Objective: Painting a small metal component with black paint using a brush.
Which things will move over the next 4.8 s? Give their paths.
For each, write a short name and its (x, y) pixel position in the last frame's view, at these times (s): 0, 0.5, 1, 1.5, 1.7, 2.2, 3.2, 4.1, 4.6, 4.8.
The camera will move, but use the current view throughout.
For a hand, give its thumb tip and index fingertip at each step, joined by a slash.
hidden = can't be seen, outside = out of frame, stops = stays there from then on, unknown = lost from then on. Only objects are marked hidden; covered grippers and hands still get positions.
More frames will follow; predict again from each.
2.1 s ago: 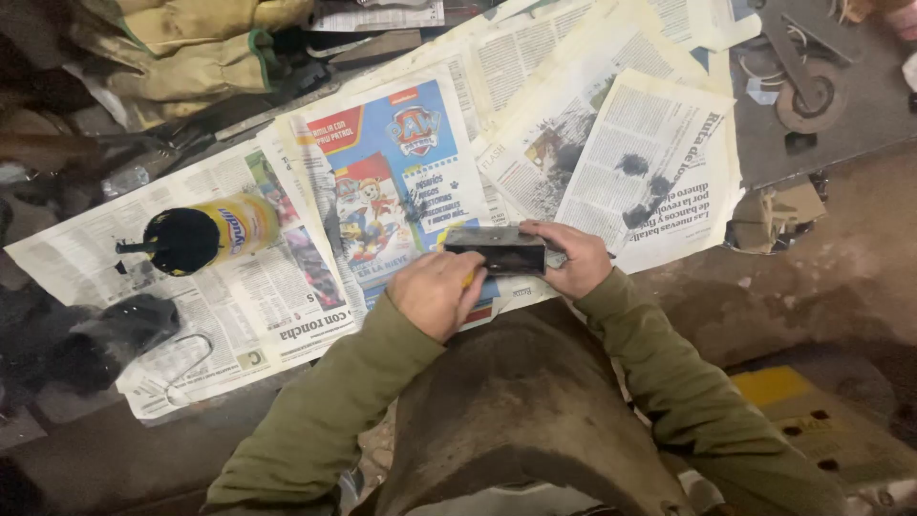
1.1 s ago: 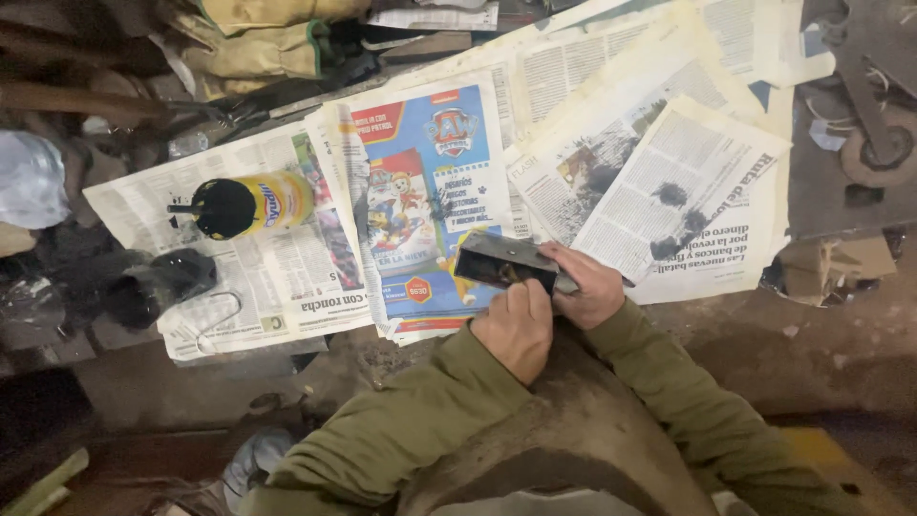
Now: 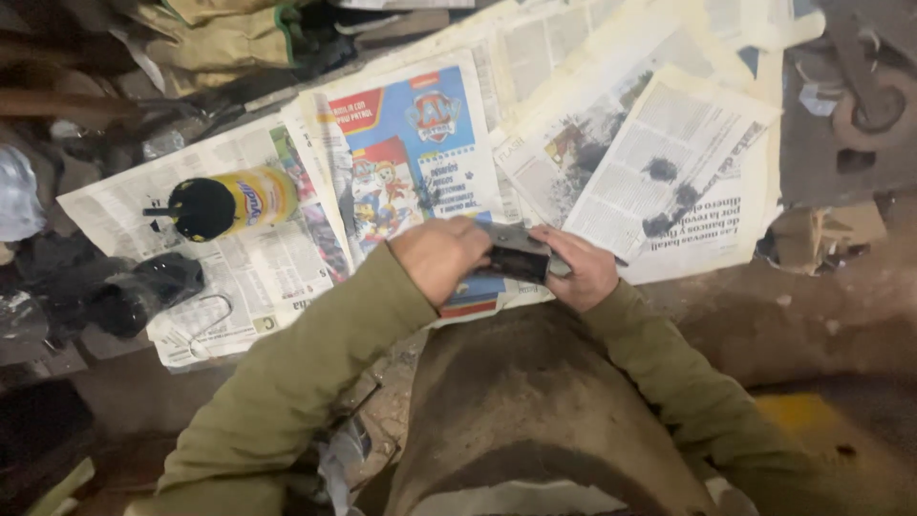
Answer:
rectangular metal bracket: (516, 254) (513, 250) (502, 250) (505, 251) (508, 251) (512, 251) (500, 251) (530, 241) stops
yellow-handled paintbrush: (485, 273) (502, 280) (503, 289) (486, 286) (479, 285) (472, 271) (487, 288) (129, 254) (162, 220) (167, 218)
left hand: (486, 257)/(476, 251) (507, 294)/(526, 275) (488, 318)/(509, 300) (473, 315)/(467, 296) (490, 289)/(489, 271) (488, 272)/(483, 258) (498, 305)/(489, 296) (144, 259)/(121, 240) (169, 225)/(163, 208) (173, 221)/(167, 205)
right hand: (556, 267)/(535, 230) (544, 266)/(537, 232) (541, 267)/(540, 230) (541, 270)/(539, 232) (545, 270)/(540, 232) (540, 267)/(539, 230) (539, 266)/(536, 228) (533, 258)/(552, 229) stops

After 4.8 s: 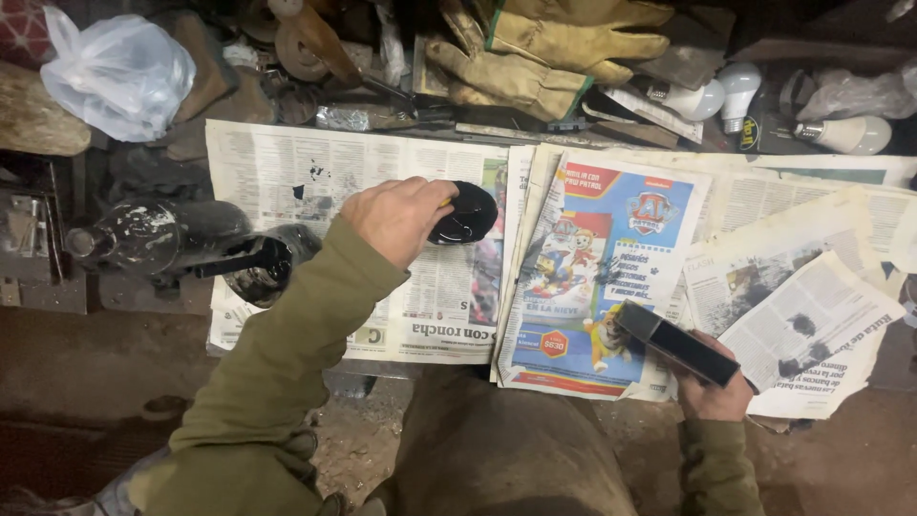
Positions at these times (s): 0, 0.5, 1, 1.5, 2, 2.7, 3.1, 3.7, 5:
rectangular metal bracket: (676, 343) (677, 343) (677, 343) (665, 331) (660, 335) (656, 338) (667, 334) stops
yellow-handled paintbrush: (443, 205) (444, 203) (444, 207) (352, 237) (624, 388) (673, 369) (712, 373) (720, 368) (731, 381)
left hand: (448, 211)/(450, 193) (449, 210)/(450, 194) (450, 213)/(450, 194) (298, 254)/(312, 253) (596, 393)/(600, 373) (681, 380)/(676, 359) (712, 386)/(719, 367) (722, 377)/(721, 356) (731, 390)/(743, 374)

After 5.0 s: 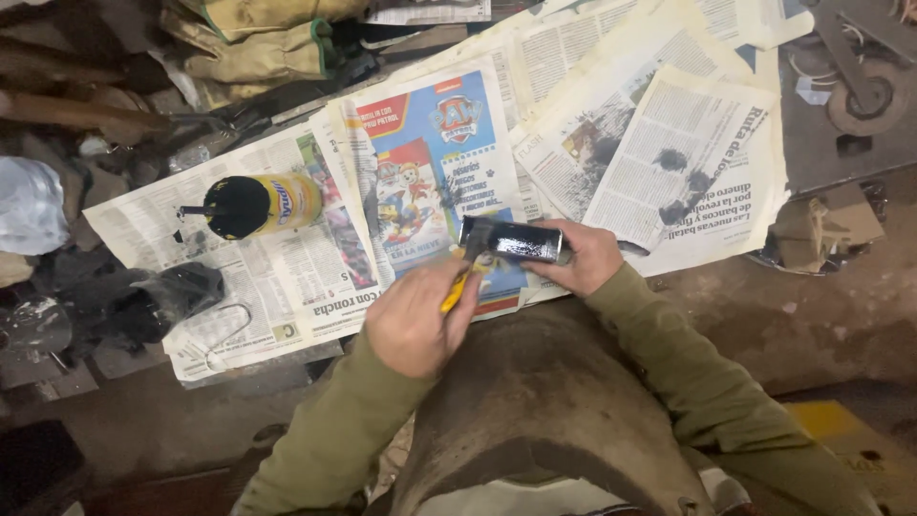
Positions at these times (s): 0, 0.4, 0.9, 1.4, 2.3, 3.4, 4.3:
yellow-handled paintbrush: (463, 274) (459, 281) (491, 276) (482, 285) (510, 289) (522, 285) (526, 264)
left hand: (479, 281)/(461, 264) (469, 283)/(454, 268) (502, 279)/(489, 264) (489, 295)/(477, 280) (523, 292)/(509, 276) (535, 286)/(525, 268) (543, 267)/(525, 263)

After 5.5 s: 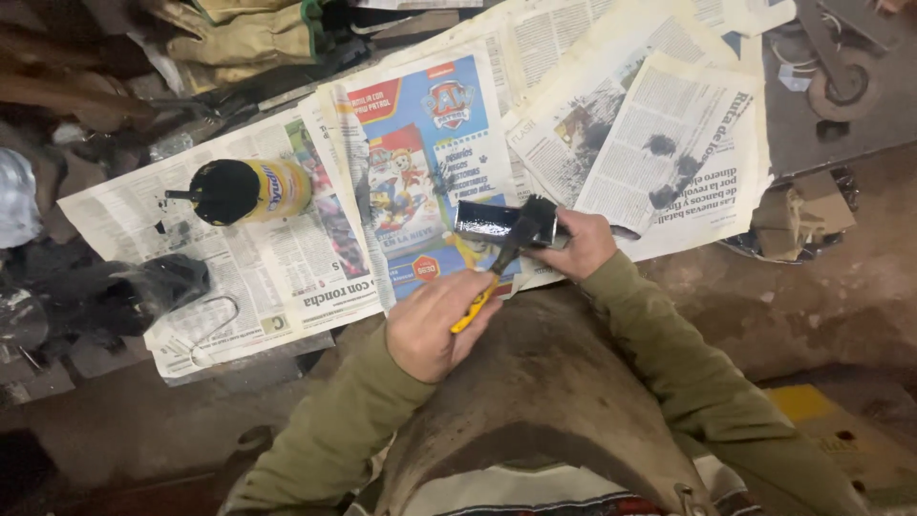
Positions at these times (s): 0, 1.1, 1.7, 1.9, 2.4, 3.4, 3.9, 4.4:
rectangular metal bracket: (504, 225) (504, 238) (503, 229) (504, 231) (510, 231) (523, 235) stops
yellow-handled paintbrush: (494, 277) (419, 290) (467, 268) (363, 266) (93, 241) (177, 182) (183, 184) (194, 187)
left hand: (492, 299)/(482, 272) (415, 305)/(402, 288) (478, 285)/(462, 265) (372, 297)/(347, 275) (95, 254)/(39, 244) (185, 192)/(172, 183) (190, 189)/(177, 184) (198, 188)/(186, 178)

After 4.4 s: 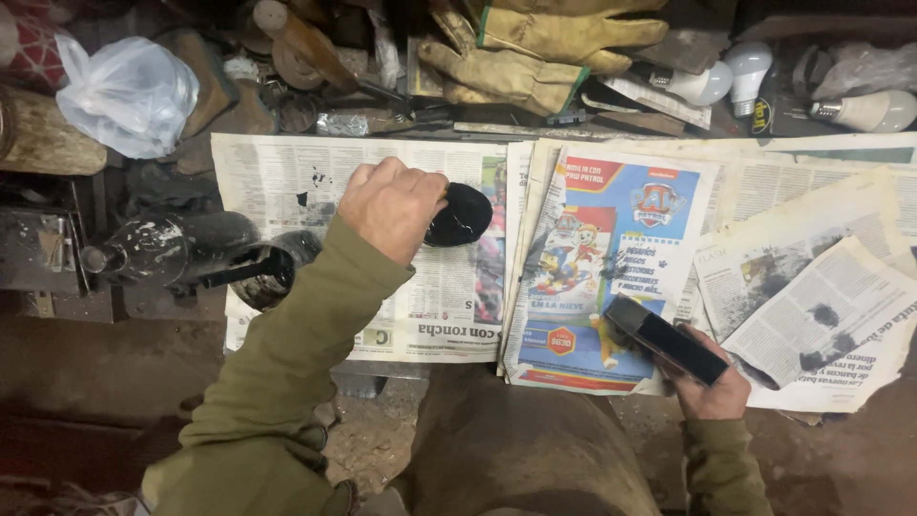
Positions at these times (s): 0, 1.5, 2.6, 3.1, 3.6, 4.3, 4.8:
rectangular metal bracket: (665, 340) (657, 303) (653, 304) (653, 305) stops
yellow-handled paintbrush: (438, 202) (595, 350) (650, 353) (660, 360) (656, 350) (662, 340) (685, 367)
left hand: (441, 204)/(436, 191) (583, 360)/(579, 340) (659, 357)/(646, 347) (672, 365)/(662, 354) (680, 354)/(661, 346) (679, 349)/(670, 330) (699, 372)/(687, 361)
right hand: (658, 357)/(684, 327) (684, 343)/(694, 301) (678, 346)/(690, 308) (680, 344)/(693, 307) (682, 346)/(693, 308) stops

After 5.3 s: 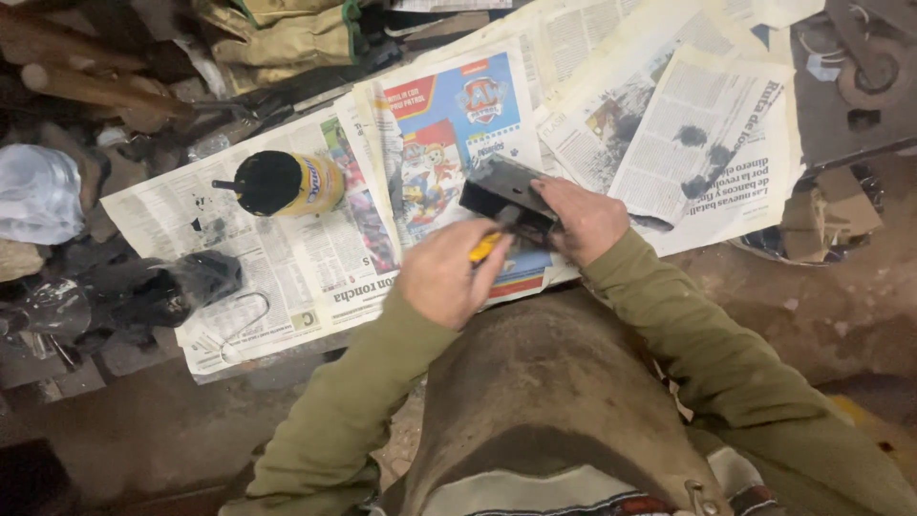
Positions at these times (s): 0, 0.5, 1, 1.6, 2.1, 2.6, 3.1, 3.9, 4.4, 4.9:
yellow-handled paintbrush: (491, 241) (506, 242) (491, 257) (521, 243) (542, 227) (524, 240) (536, 236) (525, 250) (517, 254) (512, 256)
left hand: (503, 245)/(490, 228) (523, 240)/(505, 230) (498, 262)/(484, 251) (539, 248)/(520, 233) (556, 230)/(541, 220) (544, 238)/(526, 233) (551, 237)/(543, 223) (541, 254)/(529, 246) (525, 262)/(518, 251) (518, 261)/(515, 249)
right hand: (557, 224)/(537, 182) (549, 227)/(539, 181) (558, 221)/(549, 178) (558, 226)/(559, 178) stops

